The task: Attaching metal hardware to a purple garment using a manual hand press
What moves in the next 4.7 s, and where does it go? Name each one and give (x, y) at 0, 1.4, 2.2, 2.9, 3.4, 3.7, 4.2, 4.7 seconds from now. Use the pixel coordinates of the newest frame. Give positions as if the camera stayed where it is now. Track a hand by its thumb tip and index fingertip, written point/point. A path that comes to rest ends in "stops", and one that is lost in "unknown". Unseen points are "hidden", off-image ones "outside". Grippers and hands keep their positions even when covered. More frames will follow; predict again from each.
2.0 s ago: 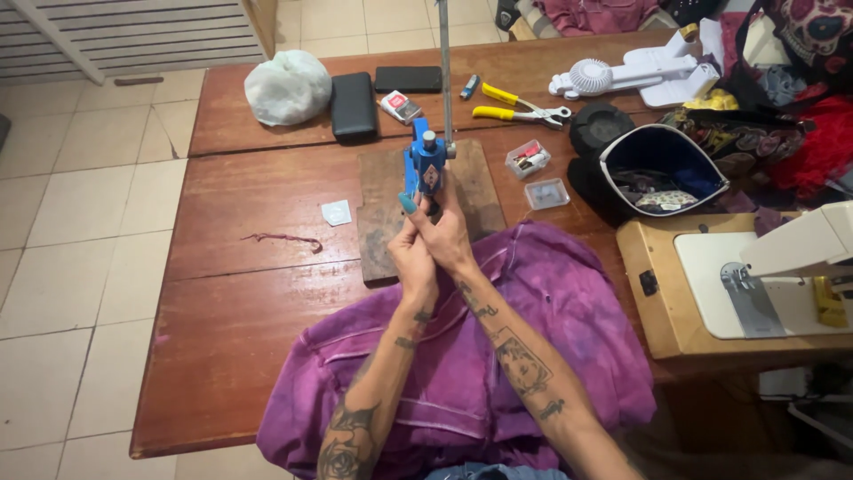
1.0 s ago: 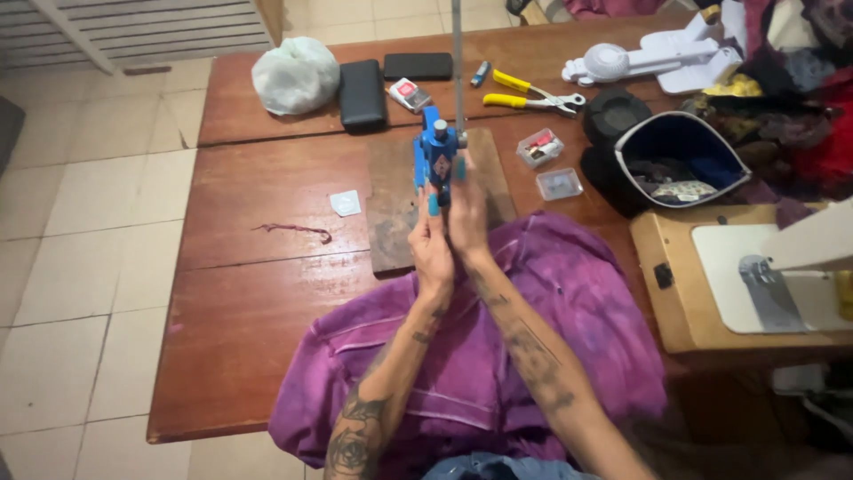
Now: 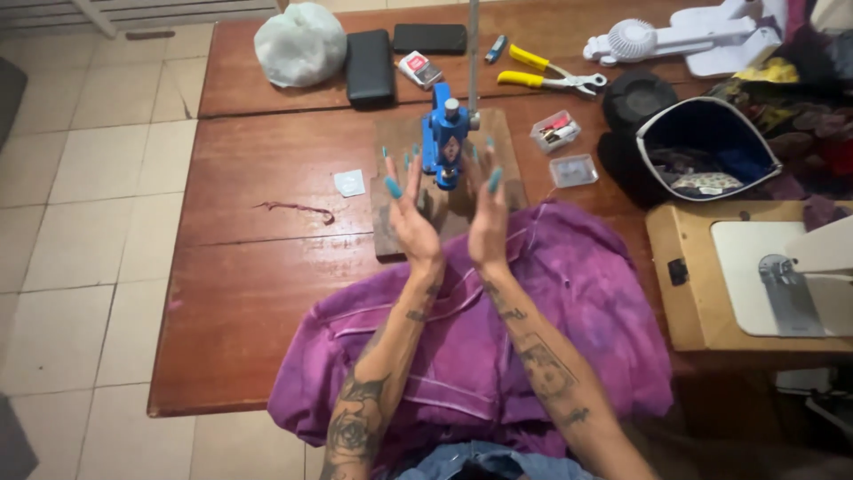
left hand: (387, 186)/(407, 153) (385, 181)/(399, 152) (385, 185)/(403, 149) (382, 182)/(392, 148) (389, 177)/(396, 142) (394, 179)/(409, 149) (396, 184)/(406, 151) (383, 187)/(379, 153)
right hand: (484, 173)/(489, 150) (493, 183)/(492, 148) (497, 176)/(496, 146) (496, 178)/(496, 150) (495, 183)/(494, 156) (481, 185)/(479, 154) stops

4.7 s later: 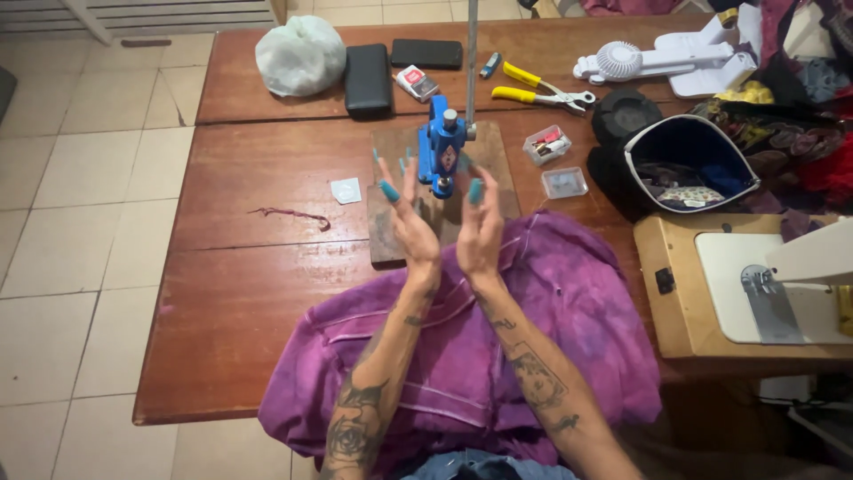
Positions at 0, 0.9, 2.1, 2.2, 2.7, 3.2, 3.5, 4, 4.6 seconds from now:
white plastic shopping bag: (300, 57) (300, 57) (300, 57) (300, 57) (300, 57) (294, 74) (272, 240) (258, 274) (261, 258)
left hand: (382, 190)/(378, 158) (396, 184)/(395, 154) (382, 187)/(375, 153) (393, 179)/(398, 151) (305, 31)/outside (282, 85)/(279, 99) (282, 279)/(259, 226) (246, 274)/(249, 268) (232, 234)/(230, 223)
right hand: (475, 191)/(477, 162) (486, 192)/(488, 163) (476, 183)/(483, 153) (466, 189)/(470, 154) (445, 198)/(472, 170) (433, 202)/(463, 171) (394, 261)/(425, 229) (301, 271)/(284, 251) (311, 234)/(283, 204)

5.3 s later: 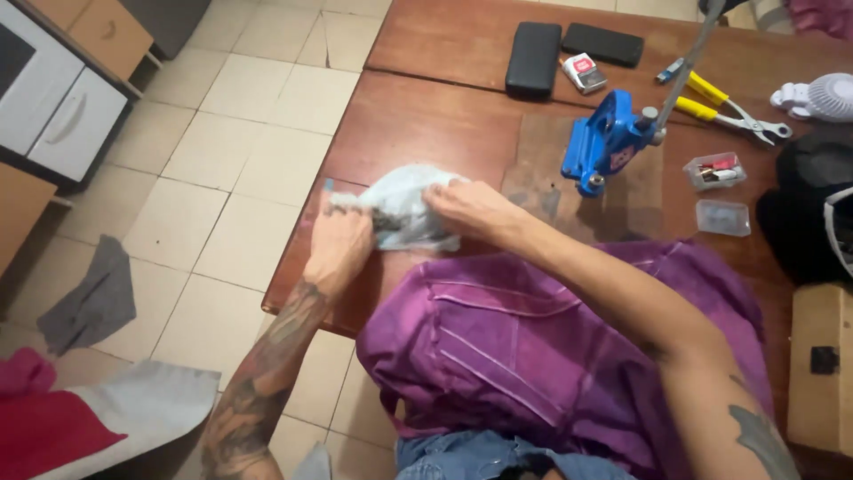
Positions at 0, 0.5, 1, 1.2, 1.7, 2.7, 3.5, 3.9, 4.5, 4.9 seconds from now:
white plastic shopping bag: (408, 208) (413, 109) (438, 108) (431, 108) stops
small square plastic packet: (501, 160) (501, 160) (501, 160) (501, 160) (501, 160) (501, 160) (501, 160) (512, 197) outside outside
clear bag of metal eyelets: hidden hidden (394, 89) (387, 41) (546, 278) (587, 285) (576, 288) (575, 286) (583, 288) (589, 290)
left hand: (369, 225)/(365, 222) (393, 146)/(379, 122) (374, 75)/(375, 75) (349, 11)/(371, 45) (518, 277)/(546, 250) (563, 286)/(581, 273) (510, 191)/(474, 165) (501, 205)/(494, 193) outside (660, 252)/(694, 242)
right hand: (444, 211)/(428, 193) (453, 144)/(454, 109) (447, 168)/(452, 158) (455, 167)/(457, 140) (552, 297)/(553, 264) (597, 289)/(606, 274) (587, 299)/(602, 271) (584, 299)/(599, 269) (584, 299)/(592, 280) (589, 299)/(605, 274)

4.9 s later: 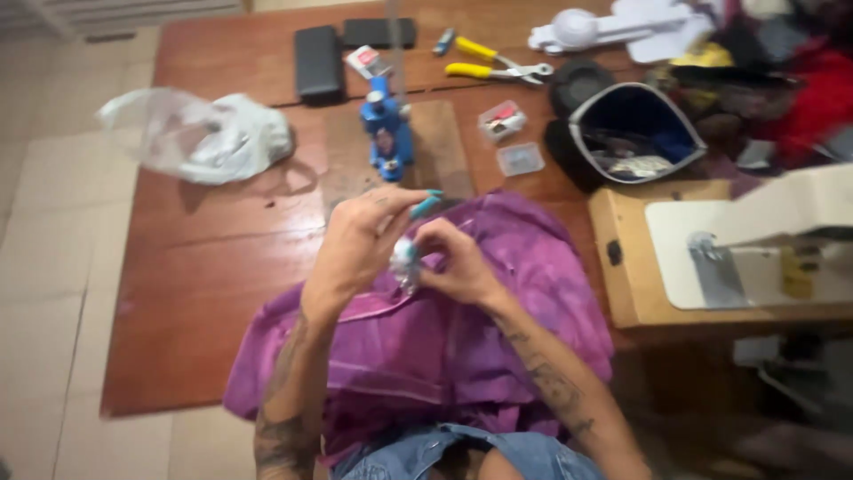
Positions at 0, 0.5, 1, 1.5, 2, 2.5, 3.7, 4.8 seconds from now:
small square plastic packet: (664, 132) (734, 158) stops
clear bag of metal eyelets: (405, 264) (402, 256) (406, 253) (396, 254) (394, 252) (392, 252) (375, 279) (400, 271)
left hand: (413, 215)/(432, 197) (376, 261)/(394, 233) (378, 260)/(395, 231) (379, 255)/(386, 227) (378, 264)/(384, 242) (386, 270)/(371, 245) (361, 268)/(342, 252) (322, 252)/(314, 234)
right hand: (409, 273)/(412, 245) (416, 259)/(423, 229) (409, 257)/(402, 235) (403, 259)/(412, 229) (400, 251)/(399, 232) (408, 253)/(413, 231) (377, 289)/(389, 257) (404, 243)/(407, 247)

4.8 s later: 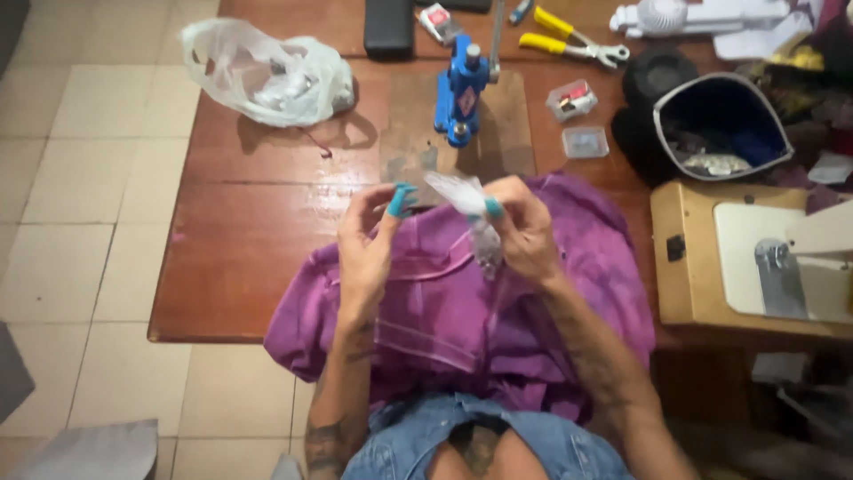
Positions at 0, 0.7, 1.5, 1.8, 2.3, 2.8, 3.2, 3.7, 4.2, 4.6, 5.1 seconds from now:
clear bag of metal eyelets: (480, 233) (486, 227) (463, 267) (485, 242) (461, 224) (405, 232) (344, 184) (313, 155) (543, 187) (604, 124) (606, 100)
clear bag of white washers: hidden (427, 192) (371, 77) (356, 122) (345, 137) (345, 137) (356, 162) (365, 184) (587, 124) (587, 62) (651, 30)
left hand: (400, 204)/(393, 185) (384, 173)/(397, 198) (263, 11)/(299, 40) (321, 87)/(332, 108) (438, 199)/(434, 213) (386, 190)/(386, 202) (304, 125)/(309, 136) (259, 106)/(270, 121) (510, 130)/(511, 146) (590, 76)/(582, 96) (604, 43)/(598, 60)
right hand: (491, 205)/(488, 210) (515, 248)/(513, 249) (465, 256)/(459, 252) (476, 247)/(469, 228) (448, 226)/(461, 217) (405, 221)/(425, 217) (367, 171)/(374, 172) (367, 171)/(361, 152) (583, 134)/(573, 155) (560, 115)/(561, 114) (609, 74)/(606, 77)

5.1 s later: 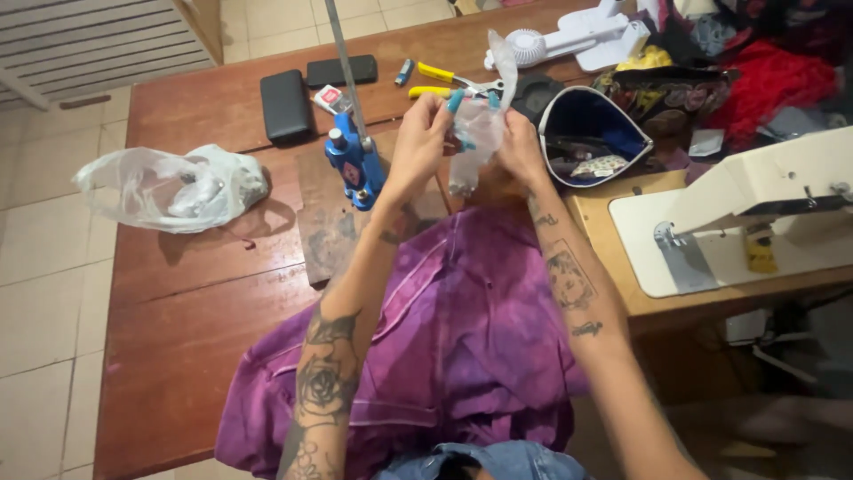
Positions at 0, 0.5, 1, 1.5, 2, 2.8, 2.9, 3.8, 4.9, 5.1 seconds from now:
clear bag of metal eyelets: (473, 147) (463, 138) (453, 144) stops
clear bag of white washers: (504, 73) (507, 129) (463, 231) (435, 265) (433, 268) (457, 272) (444, 278) (443, 306) (445, 335) (417, 270)
left hand: (452, 102)/(453, 117) (447, 138)/(433, 128) (460, 210)/(475, 209) (432, 244)/(451, 215) (401, 238)/(413, 250) (430, 251)/(418, 253) (434, 253)/(422, 256) (426, 286)/(414, 289) (406, 267)/(402, 278) (390, 276)/(381, 273)
right hand: (484, 116)/(485, 118) (503, 151)/(503, 159) (468, 253)/(478, 222) (469, 267)/(487, 232) (459, 245)/(470, 239) (490, 228)/(504, 224) (476, 253)/(510, 229) (475, 289)/(489, 287) (456, 332)/(453, 321) (429, 305)/(440, 284)

